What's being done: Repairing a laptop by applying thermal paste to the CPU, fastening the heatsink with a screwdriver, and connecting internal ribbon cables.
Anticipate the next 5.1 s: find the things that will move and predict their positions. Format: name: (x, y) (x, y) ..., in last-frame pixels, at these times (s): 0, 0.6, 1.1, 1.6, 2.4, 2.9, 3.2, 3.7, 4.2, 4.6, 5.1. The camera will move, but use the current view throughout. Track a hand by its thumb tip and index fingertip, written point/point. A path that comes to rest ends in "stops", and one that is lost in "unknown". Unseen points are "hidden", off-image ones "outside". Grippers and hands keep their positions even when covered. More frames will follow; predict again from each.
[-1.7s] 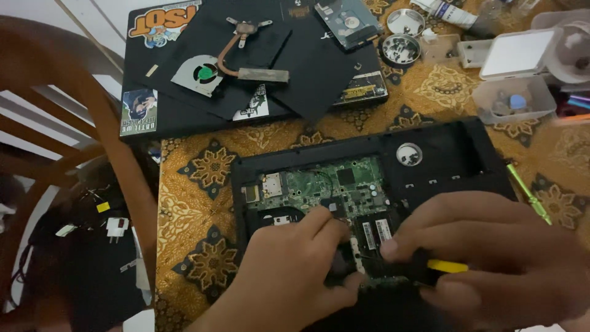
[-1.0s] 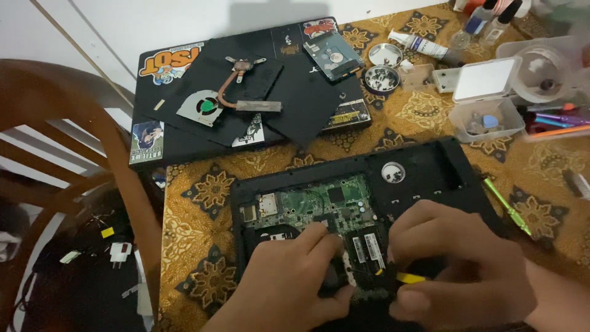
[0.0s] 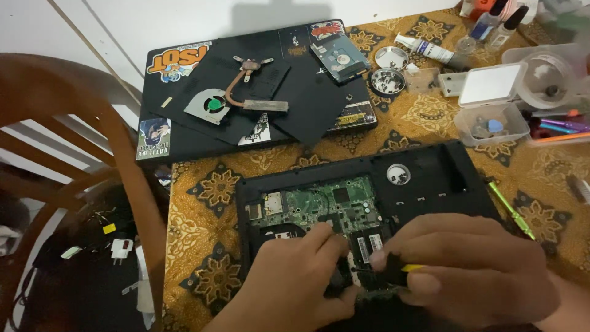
yellow and black screwdriver: (404, 268) (433, 265) (482, 108) (447, 134) (474, 138) (475, 151) (473, 157) stops
copper pipe heatsink: (230, 94) (230, 94) (230, 94) (237, 94) (229, 68) (254, 63) (278, 115) (339, 234) (308, 297) (301, 305) (293, 321)
left hand: (356, 292)/(343, 254) (361, 289)/(347, 256) (273, 197)/(287, 185) (257, 106)/(245, 154) (246, 82)/(248, 111) (260, 118)/(255, 119) (279, 168)/(267, 168) (282, 208)/(287, 205) (264, 259)/(268, 229) (272, 260)/(273, 255) (251, 292)/(266, 285)
right hand: (418, 304)/(419, 271) (430, 260)/(409, 243) (480, 126)/(469, 92) (456, 147)/(440, 121) (484, 147)/(469, 135) (485, 153)/(467, 144) (492, 129)/(488, 124) (481, 199)/(388, 173) (382, 306)/(346, 226) (375, 313)/(341, 252) (366, 314)/(335, 262)

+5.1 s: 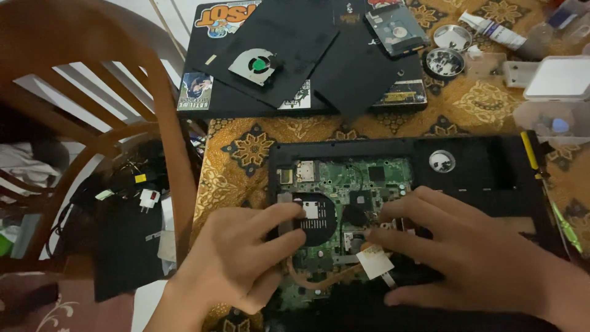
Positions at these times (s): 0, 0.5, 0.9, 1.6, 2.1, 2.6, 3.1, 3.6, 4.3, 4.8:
copper pipe heatsink: (321, 283) (312, 272) (314, 269) (311, 269) (314, 269) (311, 270) (306, 269) (308, 268) (319, 265) (331, 259)
left hand: (280, 249)/(295, 246) (278, 236)/(295, 231) (274, 234)/(293, 229) (270, 233)/(288, 233) (265, 227)/(288, 223) (272, 236)/(293, 228) (274, 236)/(289, 221) (274, 229)/(288, 220) (330, 271)/(326, 250) (330, 268)/(308, 266)
right hand: (388, 295)/(363, 238) (385, 290)/(357, 231) (385, 292)/(357, 232) (379, 291)/(350, 235) (380, 292)/(351, 234) (387, 294)/(358, 237) (392, 288)/(359, 229) (390, 287)/(356, 231) (390, 287)/(364, 232) (389, 286)/(362, 225)

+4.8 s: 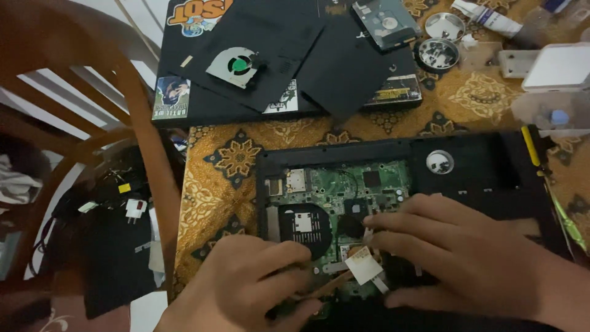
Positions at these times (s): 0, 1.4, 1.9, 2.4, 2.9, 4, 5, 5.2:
left hand: (327, 291)/(303, 290) (325, 291)/(303, 297) (320, 292)/(301, 297) (322, 291)/(300, 299) (323, 290)/(303, 298) (326, 290)/(295, 298) (325, 289)/(292, 300) (325, 289)/(291, 302)
right hand: (390, 299)/(359, 235) (388, 291)/(373, 234) (386, 289)/(373, 235) (387, 286)/(368, 236) (385, 288)/(367, 236) (387, 292)/(366, 237) stops

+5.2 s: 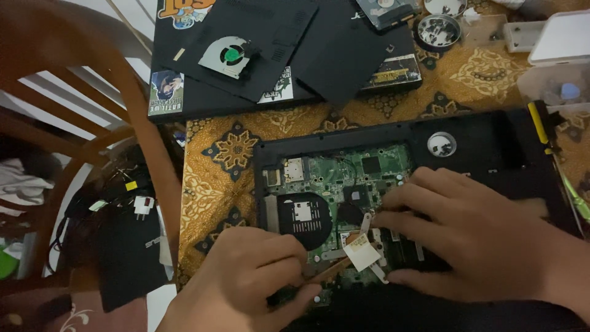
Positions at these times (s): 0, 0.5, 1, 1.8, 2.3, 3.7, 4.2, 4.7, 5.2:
yellow and black screwdriver: (541, 128) (541, 128) (541, 128) (541, 128) (541, 128) outside outside stops
copper pipe heatsink: (330, 272) (329, 271) (330, 271) (332, 269) (358, 254) stops
green precision screwdriver: (576, 196) (576, 196) (576, 196) (576, 196) (576, 196) (576, 196) (576, 196) (588, 172) (510, 78)
left hand: (324, 276)/(291, 290) (327, 277)/(293, 289) (323, 277)/(296, 288) (332, 280)/(330, 260) (346, 217)/(349, 220) (345, 169)/(354, 156) (343, 173)/(353, 157) (340, 168)/(351, 157) (341, 160)/(352, 151)
right hand: (389, 281)/(365, 225) (389, 280)/(365, 227) (390, 280)/(365, 223) (390, 279)/(365, 225) (408, 213)/(413, 199) outside outside outside (483, 96)/(493, 85)

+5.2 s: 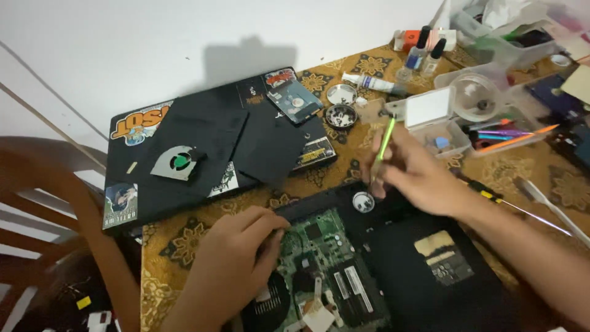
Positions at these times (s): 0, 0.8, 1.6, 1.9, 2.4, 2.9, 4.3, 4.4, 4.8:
green precision screwdriver: (382, 151) (374, 163) (394, 205) (397, 214) (402, 217) (406, 219) hidden hidden hidden
left hand: (282, 234)/(289, 224) (289, 240)/(295, 227) (349, 252)/(336, 229) (353, 254)/(338, 243) (349, 255)/(341, 243) (345, 265)/(344, 254) (304, 282)/(313, 281) (306, 282)/(316, 282) (310, 280)/(313, 281)
right hand: (371, 164)/(374, 157) (362, 187)/(371, 180) (371, 233)/(378, 209) (372, 244)/(383, 220) (374, 237)/(369, 223) (378, 246)/(390, 185) (336, 283)/(306, 237) (336, 286)/(306, 237) (336, 288)/(305, 246)

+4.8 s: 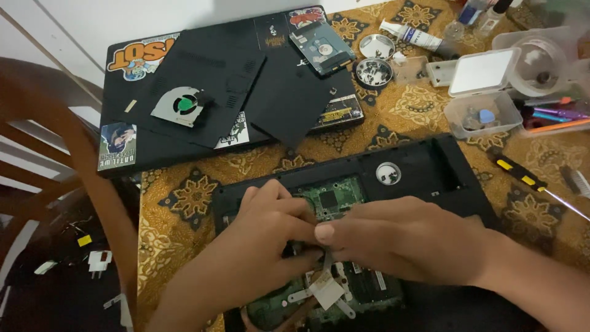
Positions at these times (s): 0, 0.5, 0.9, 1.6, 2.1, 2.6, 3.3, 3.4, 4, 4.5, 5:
left hand: (323, 255)/(325, 256) (328, 259)/(329, 257) (337, 258)/(326, 255) (335, 253)/(317, 259) (329, 253)/(317, 258) (322, 251)/(318, 247) (324, 251)/(321, 248) (326, 251)/(323, 246) (329, 256)/(318, 255) (335, 252)/(318, 255) (333, 250)/(318, 252)
right hand: (353, 268)/(328, 221) (352, 261)/(330, 211) (331, 228)/(378, 248) (346, 262)/(326, 245) (348, 267)/(322, 243) (351, 264)/(322, 238) (347, 265)/(322, 243) (350, 272)/(326, 235) (350, 269)/(325, 243) (354, 265)/(328, 241) (350, 271)/(325, 237)

